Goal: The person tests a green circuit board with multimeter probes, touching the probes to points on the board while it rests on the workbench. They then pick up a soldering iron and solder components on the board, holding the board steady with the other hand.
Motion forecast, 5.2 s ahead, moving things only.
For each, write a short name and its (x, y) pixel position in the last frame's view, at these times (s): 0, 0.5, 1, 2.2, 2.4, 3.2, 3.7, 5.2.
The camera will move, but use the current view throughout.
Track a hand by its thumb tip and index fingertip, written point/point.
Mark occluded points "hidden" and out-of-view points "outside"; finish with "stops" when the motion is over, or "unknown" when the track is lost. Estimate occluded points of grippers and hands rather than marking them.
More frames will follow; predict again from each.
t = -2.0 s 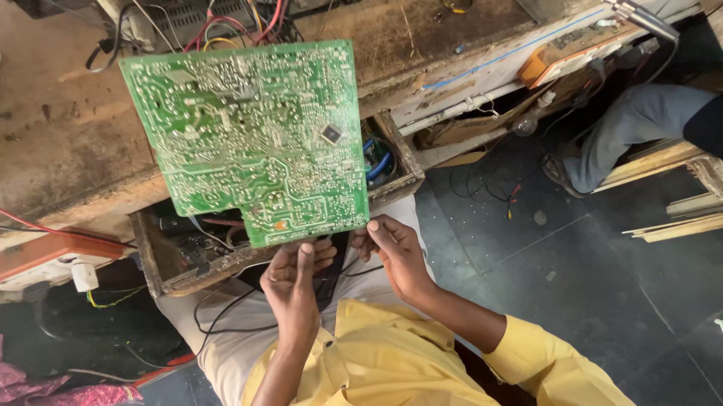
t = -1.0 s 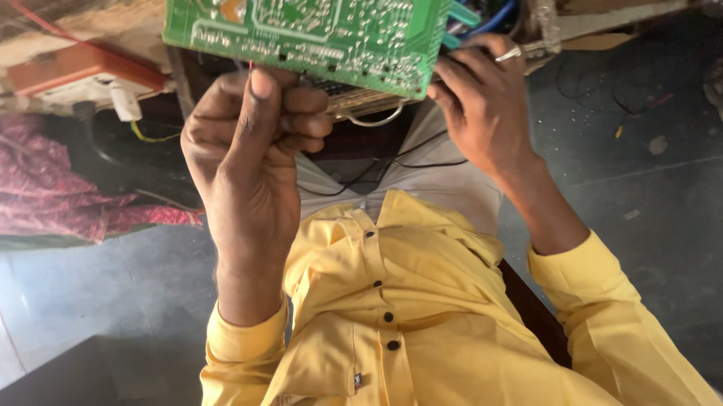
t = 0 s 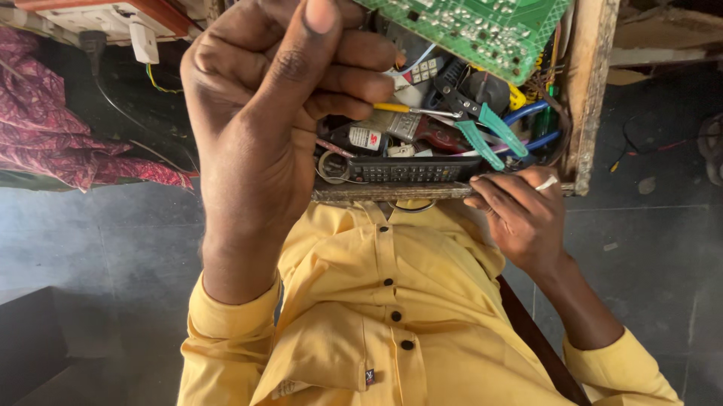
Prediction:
large green circuit board: (480, 23) outside outside outside outside outside outside outside
wooden drawer: (424, 113) (372, 72) (372, 72) (376, 40) (381, 39) outside outside outside
dark remote control with pale buttons: hidden hidden (525, 26) (478, 178) (487, 165) (482, 52) (418, 180) (400, 150)
left hand: (312, 13)/(343, 36) outside outside outside (337, 7)/(363, 20) (339, 47)/(355, 50) (350, 98)/(360, 91) (380, 152)/(374, 164)
right hand: (468, 194)/(474, 180) (449, 71)/(469, 24) (538, 43)/(556, 11) (444, 153)/(467, 149) (446, 148)/(474, 141) (437, 29)/(461, 7) (402, 132)/(404, 112) (396, 106)/(380, 83)

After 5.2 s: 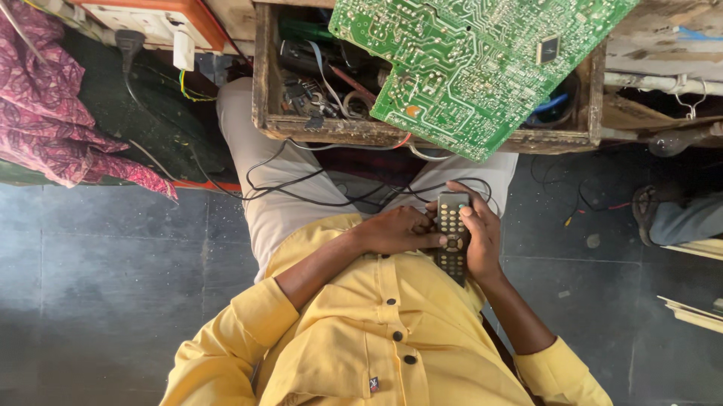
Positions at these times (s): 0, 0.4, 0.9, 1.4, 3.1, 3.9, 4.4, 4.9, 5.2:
dark remote control with pale buttons: (452, 237) (446, 233) (445, 234) (444, 234) (613, 104) (569, 81) stops
right hand: (466, 210)/(450, 185) (457, 204)/(442, 181) (457, 204)/(441, 182) (456, 205)/(440, 183) (602, 34)/outside outside (438, 144)/(431, 118) (271, 162)/(260, 135) (184, 110)/(186, 106)

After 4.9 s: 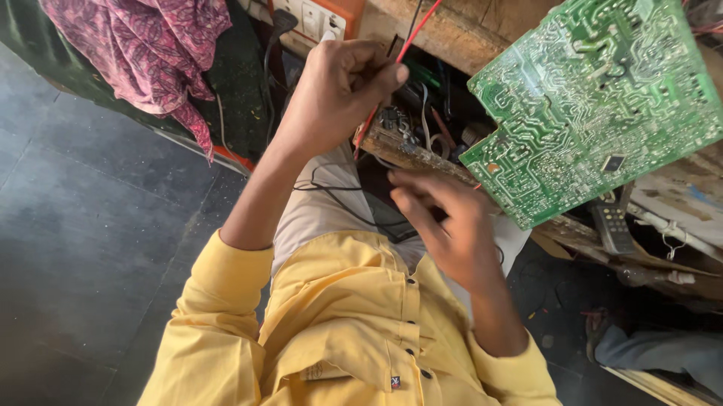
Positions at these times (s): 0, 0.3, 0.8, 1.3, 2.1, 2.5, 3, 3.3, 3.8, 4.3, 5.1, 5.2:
black multimeter probe with lead: hidden hidden hidden hidden hidden hidden (416, 213) (401, 233) (401, 219) (401, 208) (379, 284) (365, 280)
left hand: (399, 74)/(377, 89) (394, 45)/(386, 55) (378, 129)/(381, 128) (356, 125)/(356, 128) (369, 67)/(376, 72) (389, 97)/(387, 101) (376, 201)/(374, 209) (344, 214)/(344, 209) (366, 196)/(371, 183) (304, 176)/(301, 162) (315, 111)/(342, 150) (307, 123)/(333, 149)
right hand: (404, 202)/(402, 178) (355, 138)/(353, 134) (446, 20)/(427, 32) outside (511, 90)/(515, 29) (368, 125)/(385, 126) (571, 130)/(506, 168) outside/(635, 70) outside/(559, 234) (433, 196)/(409, 187) (401, 247)/(384, 254) (398, 278)/(376, 279)

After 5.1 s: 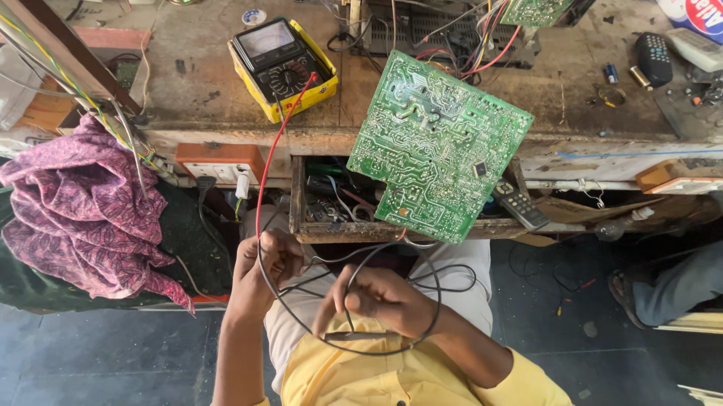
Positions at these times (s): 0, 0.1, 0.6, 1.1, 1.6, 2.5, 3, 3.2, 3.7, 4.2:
red multimeter probe with lead: hidden hidden hidden hidden hidden (345, 261) (364, 267) (373, 270) (381, 305) (392, 281)
black multimeter probe with lead: (357, 335) (346, 337) (433, 343) (606, 246) hidden hidden hidden hidden hidden hidden
left hand: (264, 237)/(297, 253) (262, 248)/(290, 255) (192, 233)/(260, 260) (173, 230)/(220, 232) (173, 193)/(208, 198) (284, 244)/(303, 231) (332, 279)/(343, 277) (335, 271)/(356, 279) (259, 280)/(278, 294) (306, 266)/(321, 290)
right hand: (349, 300)/(345, 311) (354, 321)/(347, 331) (467, 309)/(451, 321) (611, 287)/(597, 242) (645, 102)/(665, 63) (596, 18)/(598, 8) (625, 37)/(614, 44) (425, 307)/(396, 263) (374, 315)/(357, 295) (409, 356)/(402, 337)

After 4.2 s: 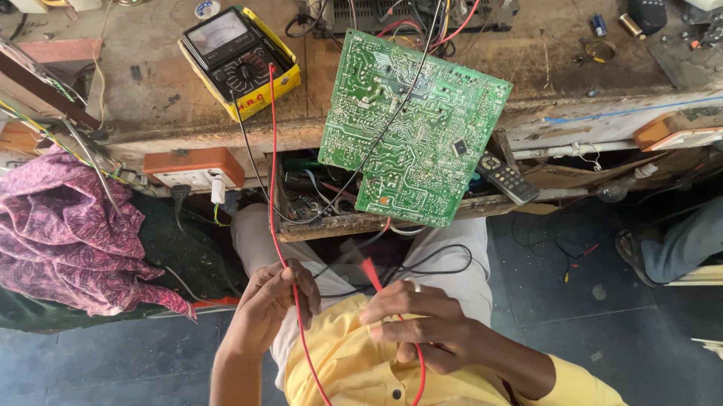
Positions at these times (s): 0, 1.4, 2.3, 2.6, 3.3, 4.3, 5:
dark remote control with pale buttons: (507, 178) (507, 178) (507, 178) (507, 178) (502, 168) (491, 171) (491, 171)
red multimeter probe with lead: (371, 274) (374, 295) (335, 299) (286, 278) (363, 273) (488, 225) (526, 179)
left hand: (285, 267)/(304, 288) (373, 304)/(364, 284) (355, 285)/(345, 270) (317, 243)/(313, 238) (390, 255)/(390, 246) (379, 245)/(376, 226) (251, 66)/(261, 61)
right hand: (391, 348)/(379, 332) (378, 296)/(378, 282) (404, 295)/(396, 288) (508, 206)/(512, 201) (495, 177)/(505, 163) (480, 222)/(489, 211) (520, 176)/(521, 168)

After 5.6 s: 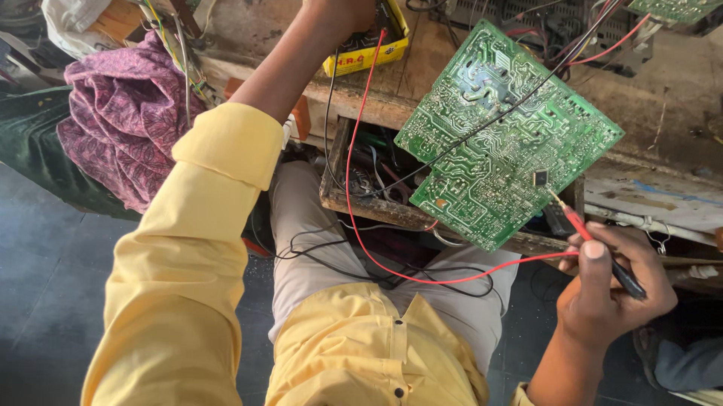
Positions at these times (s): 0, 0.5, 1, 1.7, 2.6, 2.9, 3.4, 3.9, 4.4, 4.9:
large green circuit board: (505, 135) (505, 135) (505, 135) (505, 135) (505, 135) (505, 135) (473, 162) (500, 127) (546, 107) (560, 91)
red multimeter probe with lead: (596, 248) (581, 190) (536, 131) (533, 126) (564, 185) (488, 335) (456, 340) stops
left hand: (375, 20)/(366, 6) (352, 3)/outside outside outside outside (260, 91)/(252, 82) (451, 265)/(450, 254) (437, 240)/(434, 239) (399, 218)/(402, 215) (398, 184)/(398, 187)
right hand: (596, 241)/(594, 229) (579, 179)/(592, 168) (534, 116)/(542, 101) (523, 110)/(532, 96) (548, 170)/(556, 158) (504, 322)/(491, 295) (556, 235)/(553, 223) (531, 231)/(534, 207) (531, 229)/(537, 208) (568, 207)/(590, 184)

